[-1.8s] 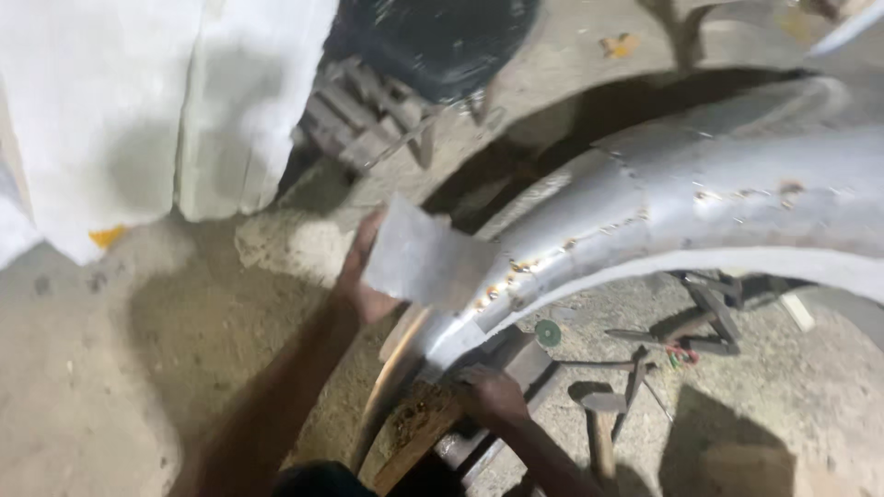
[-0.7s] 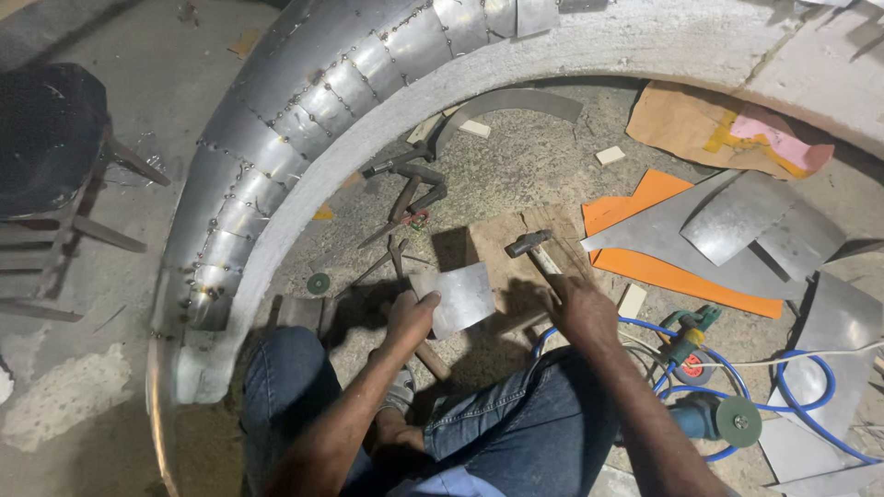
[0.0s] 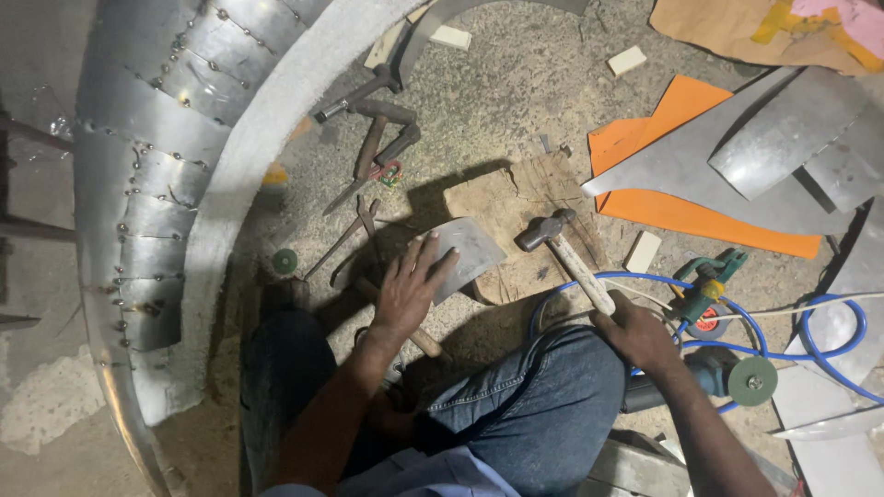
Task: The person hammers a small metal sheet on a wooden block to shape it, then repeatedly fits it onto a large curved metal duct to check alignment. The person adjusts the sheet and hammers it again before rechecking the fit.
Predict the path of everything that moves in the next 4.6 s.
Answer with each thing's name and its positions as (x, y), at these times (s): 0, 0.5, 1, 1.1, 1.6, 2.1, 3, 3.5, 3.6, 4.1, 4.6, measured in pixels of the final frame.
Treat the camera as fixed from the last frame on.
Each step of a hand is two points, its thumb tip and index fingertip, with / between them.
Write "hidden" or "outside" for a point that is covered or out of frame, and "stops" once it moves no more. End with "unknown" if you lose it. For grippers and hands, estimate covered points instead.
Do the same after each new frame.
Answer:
small curved metal sheet: (463, 255) (476, 240) (479, 247) (477, 248) (478, 253) (486, 252) (476, 243) stops
ball-peen hammer with white handle: (570, 260) (566, 253) (552, 269) (560, 263) (613, 283) (606, 287) (543, 260) (616, 247) (660, 310) (560, 288) (582, 233)
left hand: (419, 278)/(455, 247) (467, 283)/(443, 214) (434, 217)/(455, 230) (427, 215)/(443, 238) (426, 209)/(462, 219) (428, 217)/(452, 228) (418, 205)/(435, 215) (411, 202)/(418, 211) (420, 206)/(435, 220) (421, 199)/(445, 213) (411, 194)/(418, 208)
right hand: (595, 316)/(604, 302) (574, 306)/(598, 302) (536, 310)/(538, 320) (552, 313)/(555, 325) (573, 319)/(574, 293) (568, 298)/(575, 284) (574, 294)/(592, 295) (614, 298)/(616, 302) (627, 317)/(617, 320) (580, 306)/(598, 309) (585, 285)/(592, 292)

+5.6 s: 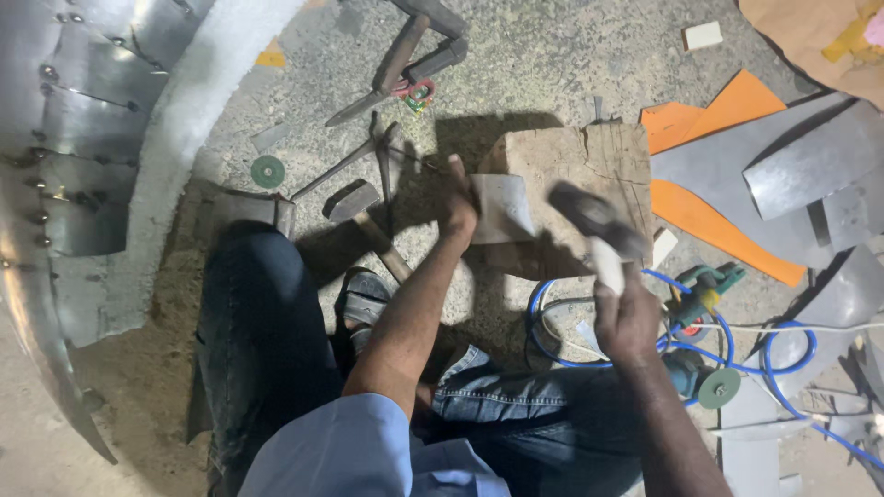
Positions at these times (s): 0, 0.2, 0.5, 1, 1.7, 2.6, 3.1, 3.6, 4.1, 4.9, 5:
small curved metal sheet: (500, 208) (504, 206) (504, 205) (492, 205) (482, 185) (490, 188) (505, 202) (501, 207) (507, 198) (498, 263) (501, 266)
ball-peen hammer with white handle: (605, 255) (643, 218) (592, 225) (668, 226) (610, 258) (617, 245) (644, 231) (608, 190) (602, 242) (606, 267) (606, 267)
left hand: (453, 144)/(460, 162) (453, 146)/(462, 179) (456, 148)/(468, 184) (446, 136)/(438, 142) (449, 167)/(464, 201) (438, 149)/(456, 181) (449, 140)/(439, 153) (446, 158)/(458, 188) (461, 166)/(480, 188) (457, 231)/(471, 242) (463, 244)/(476, 251)
right hand: (585, 275)/(600, 264) (623, 273)/(618, 274) (604, 274)/(621, 279) (654, 286)/(637, 285) (570, 294)/(572, 299) (615, 297)/(632, 293) (636, 282)/(634, 283) (617, 260)/(622, 261) (574, 289)/(582, 299) (510, 311)/(500, 288) (524, 309)/(512, 278)

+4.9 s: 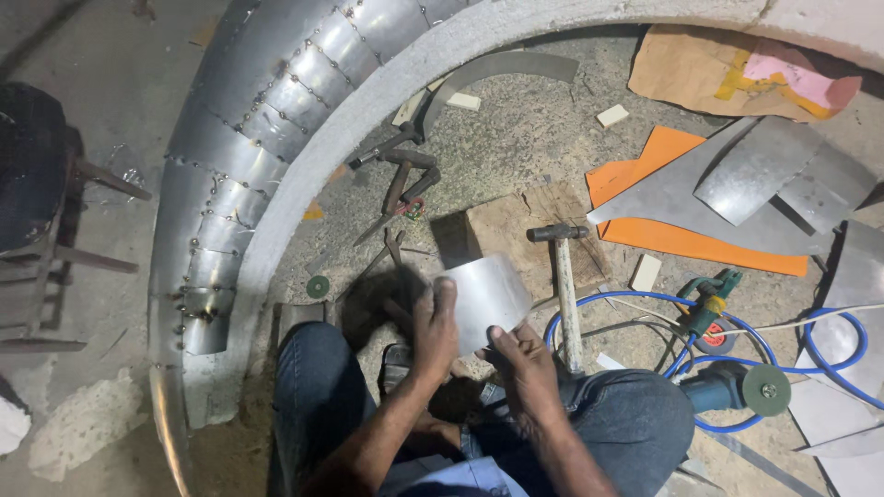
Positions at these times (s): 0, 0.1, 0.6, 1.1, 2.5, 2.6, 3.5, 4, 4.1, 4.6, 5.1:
small curved metal sheet: (485, 301) (484, 300) (458, 317) (454, 293) (493, 298) (493, 295) (482, 301) (454, 304) (453, 312) (464, 336) (485, 341)
ball-peen hammer with white handle: (565, 282) (565, 282) (565, 282) (562, 279) (532, 293) (540, 281) (535, 300) (548, 275) stops
left hand: (446, 284)/(466, 294) (450, 289)/(469, 299) (462, 340)/(448, 277) (419, 267)/(440, 270) (484, 284)/(481, 294) (485, 284)/(481, 295) (471, 286)/(467, 300) (455, 315)/(432, 301) (453, 327)/(428, 304) (436, 324)/(439, 320) (495, 368)/(436, 302)
right hand: (499, 332)/(491, 320) (505, 324)/(496, 307) (487, 340)/(490, 322) (545, 335)/(579, 299) (545, 345)/(559, 333) (552, 339)/(562, 326) (541, 354)/(557, 344) (540, 320)/(557, 297) (518, 328)/(531, 306) (496, 341)/(496, 329) (527, 347)/(510, 346)

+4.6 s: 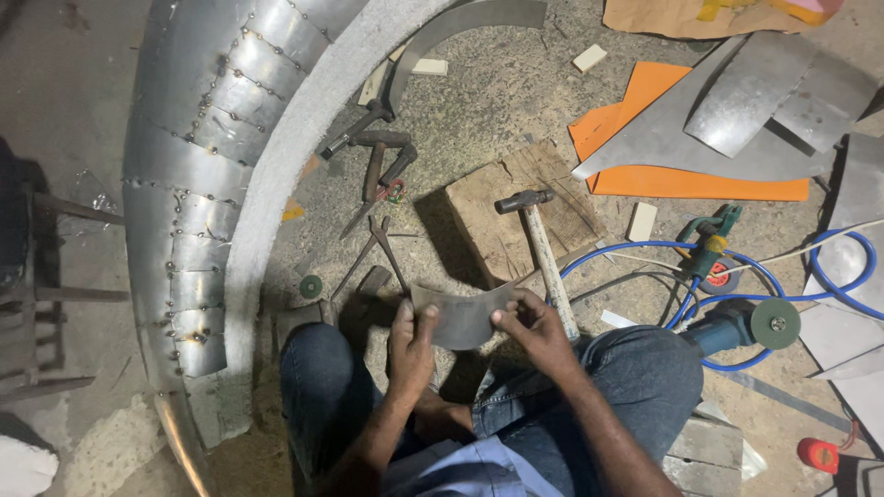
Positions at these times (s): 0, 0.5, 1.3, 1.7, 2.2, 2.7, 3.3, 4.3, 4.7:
small curved metal sheet: (464, 316) (485, 319) (492, 330) (494, 308) (490, 305) (489, 314) (500, 316) (491, 234) (498, 225)
ball-peen hammer with white handle: (541, 248) (541, 248) (541, 248) (541, 248) (541, 248) (541, 248) (541, 248) (570, 238) (568, 256)
left hand: (433, 310)/(437, 303) (499, 346)/(430, 286) (453, 317)/(451, 298) (442, 309)/(441, 295) (445, 307)/(448, 300) (489, 334)/(430, 282) (448, 310)/(433, 285) (471, 250)/(480, 262) (472, 249)/(478, 262)
right hand: (497, 316)/(496, 303) (528, 319)/(511, 320) (541, 321)/(524, 322) (545, 308)/(535, 314) (540, 307)/(533, 312) (531, 317)/(518, 291) (540, 319)/(530, 293) (590, 299)/(597, 277) (589, 302)/(606, 296)

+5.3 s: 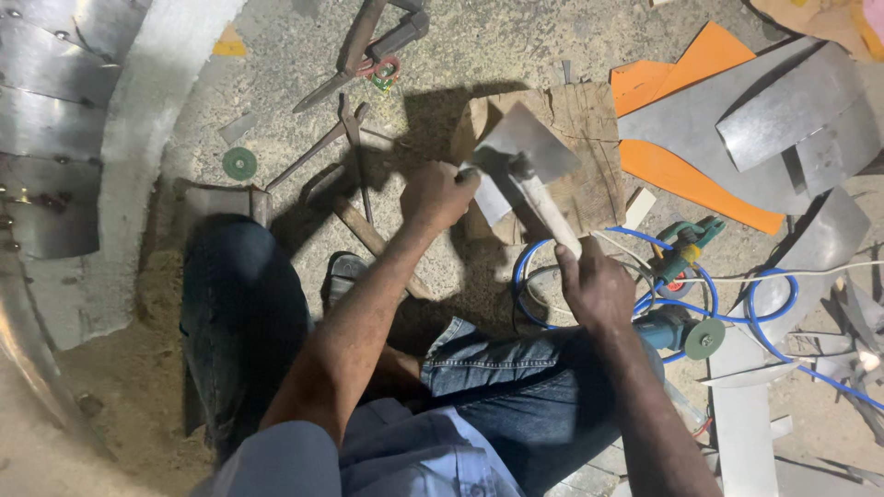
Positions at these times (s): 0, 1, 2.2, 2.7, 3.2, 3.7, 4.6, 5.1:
small curved metal sheet: (517, 162) (517, 168) (509, 171) (499, 173) (490, 175) (495, 173) (499, 173) (502, 177)
ball-peen hammer with white handle: (546, 208) (563, 222) (577, 188) (585, 228) (553, 201) (575, 233) (543, 212) (579, 222)
left hand: (479, 174)/(464, 202) (478, 175)/(463, 190) (472, 170)/(452, 178) (468, 174)/(442, 176) (455, 164)/(438, 177) (458, 159)/(441, 173) (463, 165)/(453, 179) (463, 169)/(452, 181)
right hand: (567, 250)/(583, 252) (566, 257)/(584, 258) (583, 245)/(591, 247) (573, 255)/(585, 252) (563, 255)/(581, 259) (571, 265)/(582, 260) (558, 269)/(579, 269) (572, 265)/(588, 259)

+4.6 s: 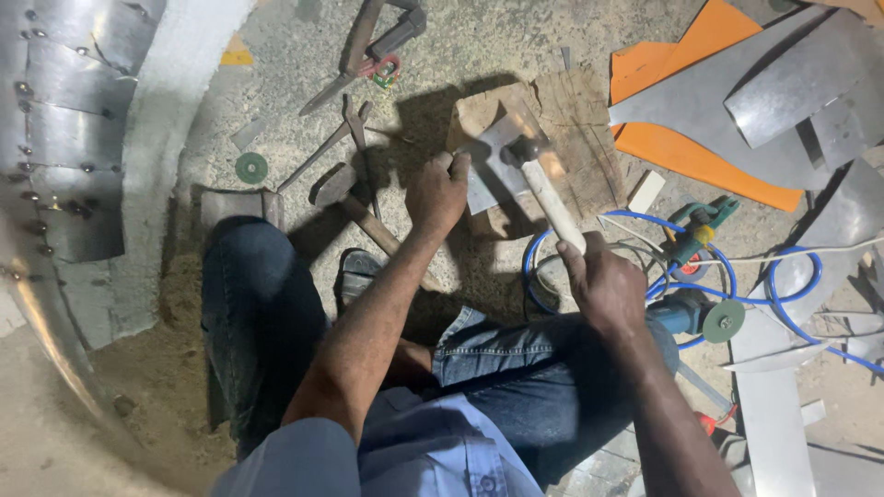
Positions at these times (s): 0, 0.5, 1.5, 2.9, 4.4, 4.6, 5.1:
small curved metal sheet: (503, 163) (506, 166) (511, 170) (454, 170) (506, 284) (503, 289) (501, 281)
ball-peen hammer with white handle: (547, 197) (583, 205) (569, 177) (570, 178) (581, 209) stops
left hand: (466, 156)/(457, 171) (466, 161)/(457, 174) (470, 168)/(462, 184) (412, 162)/(402, 181) (454, 266)/(468, 253) (481, 284)/(450, 215) (476, 251)/(467, 211)
right hand: (565, 254)/(587, 253) (578, 248)/(595, 242) (572, 225)/(587, 225) (563, 230)/(581, 232) (556, 320)/(517, 298) (526, 324)/(512, 301) (513, 326)/(502, 318)

